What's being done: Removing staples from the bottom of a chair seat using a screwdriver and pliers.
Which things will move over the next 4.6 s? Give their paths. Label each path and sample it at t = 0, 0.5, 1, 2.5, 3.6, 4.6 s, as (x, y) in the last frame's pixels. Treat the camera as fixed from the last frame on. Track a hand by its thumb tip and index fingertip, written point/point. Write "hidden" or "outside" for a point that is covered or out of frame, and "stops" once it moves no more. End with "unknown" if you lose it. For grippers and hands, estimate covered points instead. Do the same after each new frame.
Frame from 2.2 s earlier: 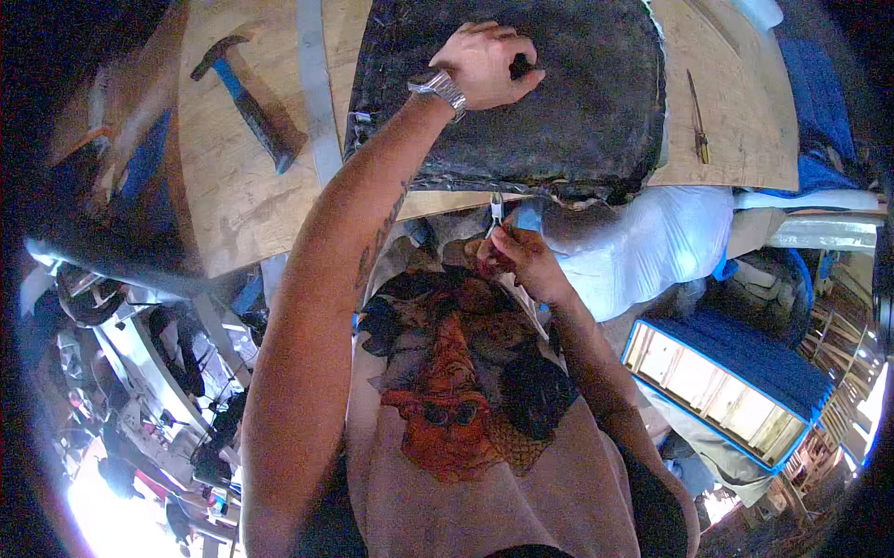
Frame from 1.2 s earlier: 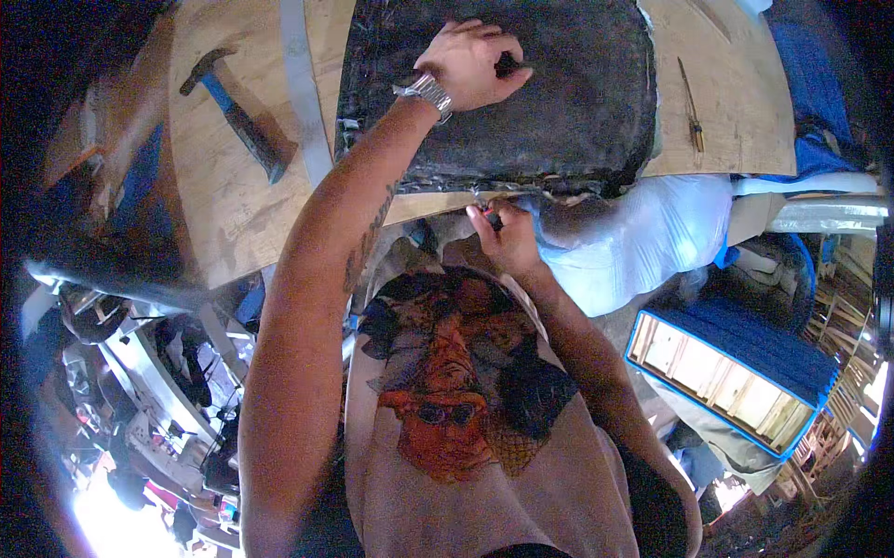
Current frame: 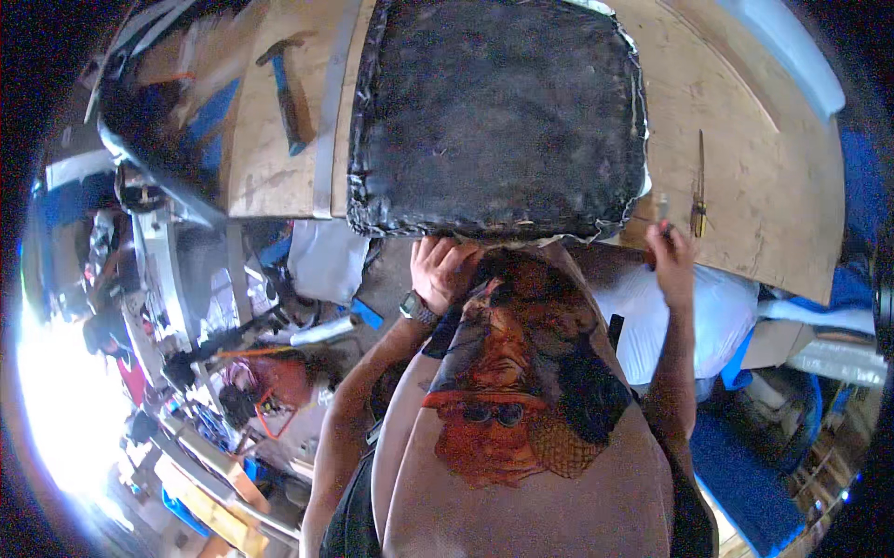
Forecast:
black upholstered chair seat: (499, 119) (499, 119) (499, 119) (499, 119) (536, 141) (524, 148)
red-handled pliers: (662, 220) (475, 141) (487, 133) (576, 91) stops
yellow and black screwdriver: (700, 193) (700, 193) (700, 193) (621, 212) (591, 225) (544, 247)
left hand: (473, 254)/(469, 246) (484, 256)/(478, 247) (474, 248)/(467, 261) (494, 104)/(471, 80) (561, 145)/(540, 90) (575, 174)/(563, 103)
right hand: (646, 230)/(648, 237) (484, 148)/(494, 133) (495, 136)/(505, 120) (644, 216)/(625, 205) (599, 235)/(589, 221) (559, 261)/(569, 255)

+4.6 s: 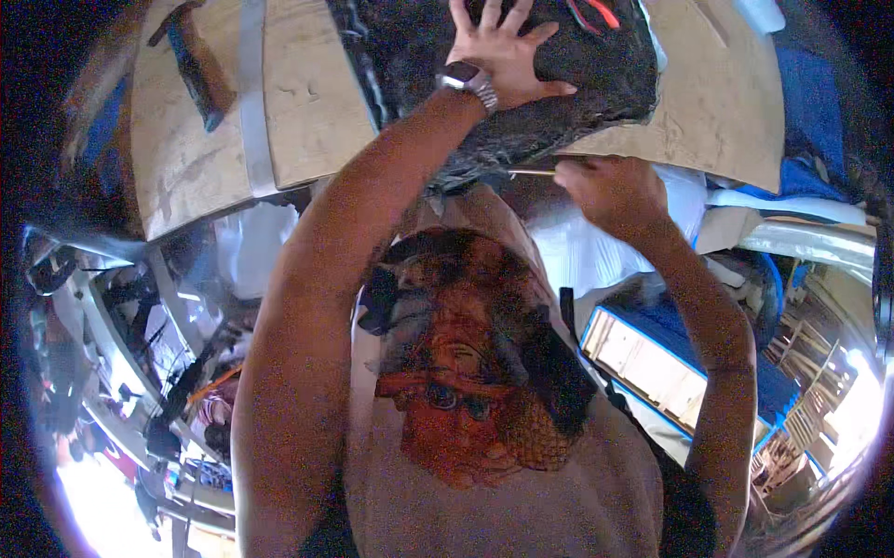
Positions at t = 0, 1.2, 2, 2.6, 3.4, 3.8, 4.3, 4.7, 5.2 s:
black upholstered chair seat: (503, 70) (497, 91) (497, 90) (506, 82) (518, 72) (518, 83) (512, 80) stops
yellow and black screwdriver: (553, 173) (532, 176) (523, 171) (538, 176) (539, 185) (533, 178) (491, 192) (499, 197) (519, 212)
right hand: (567, 186)/(574, 179) (534, 176)/(554, 177) (524, 183)/(535, 174) (516, 178)/(545, 189) (528, 193)/(544, 189) (528, 186)/(547, 186) (484, 192)/(478, 172) (506, 202)/(521, 206) (529, 221)/(536, 214)

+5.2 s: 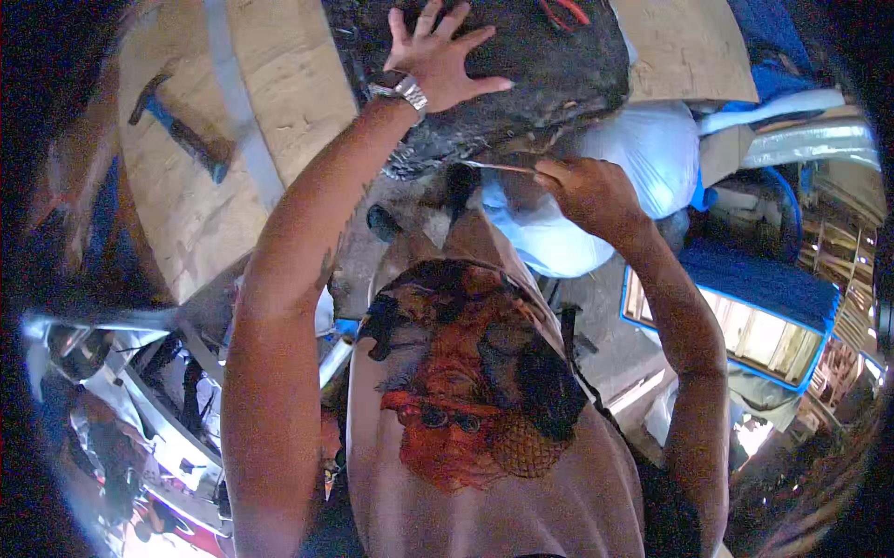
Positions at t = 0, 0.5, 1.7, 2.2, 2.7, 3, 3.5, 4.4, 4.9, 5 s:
black upholstered chair seat: (478, 67) (484, 61) (471, 47) (482, 39) (500, 49) (508, 58) (526, 69) (529, 75) (545, 77) (549, 80)
yellow and black screwdriver: (528, 170) (499, 165) (493, 177) (550, 139) (597, 95) (591, 111) (596, 159) (594, 132) (584, 139) (582, 140)
left hand: (505, 89)/(491, 20) (500, 88)/(485, 23) (476, 56)/(464, 23) (399, 121)/(371, 112) (496, 134)/(455, 126) (482, 140)/(422, 129) (547, 57)/(520, 11) (574, 68)/(542, 20) (606, 88)/(570, 30) (605, 88)/(570, 30)
right hand: (539, 180)/(543, 173) (506, 169)/(514, 166) (508, 187)/(516, 187) (547, 156)/(546, 164) (593, 109)/(592, 115) (600, 127)/(596, 123) (608, 167)/(603, 150) (605, 134)/(595, 123) (573, 152)/(574, 142) (577, 151)/(578, 142)

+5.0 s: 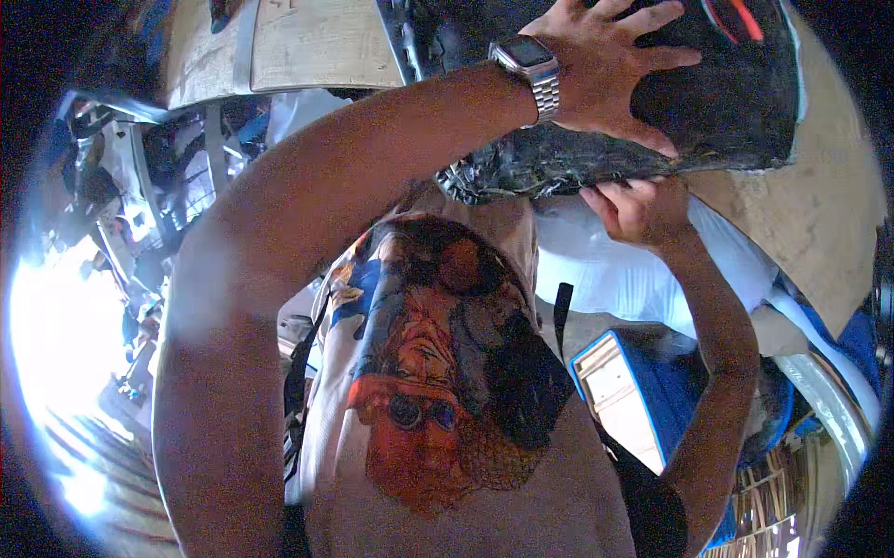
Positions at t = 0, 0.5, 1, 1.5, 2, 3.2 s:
black upholstered chair seat: (601, 84) (556, 121) (556, 123) (560, 109) hidden (601, 118)
yellow and black screwdriver: (593, 185) (575, 181) (541, 183) (536, 215) (583, 212) (548, 201)
left hand: (669, 149)/(688, 49) (651, 126)/(674, 28) (644, 119)/(670, 25) (681, 155)/(703, 55) unknown
right hand: (584, 192)/(598, 184) (574, 187)/(598, 182) (541, 185)/(564, 184) (545, 245)/(572, 248) (602, 231)/(611, 218) (544, 201)/(560, 192)

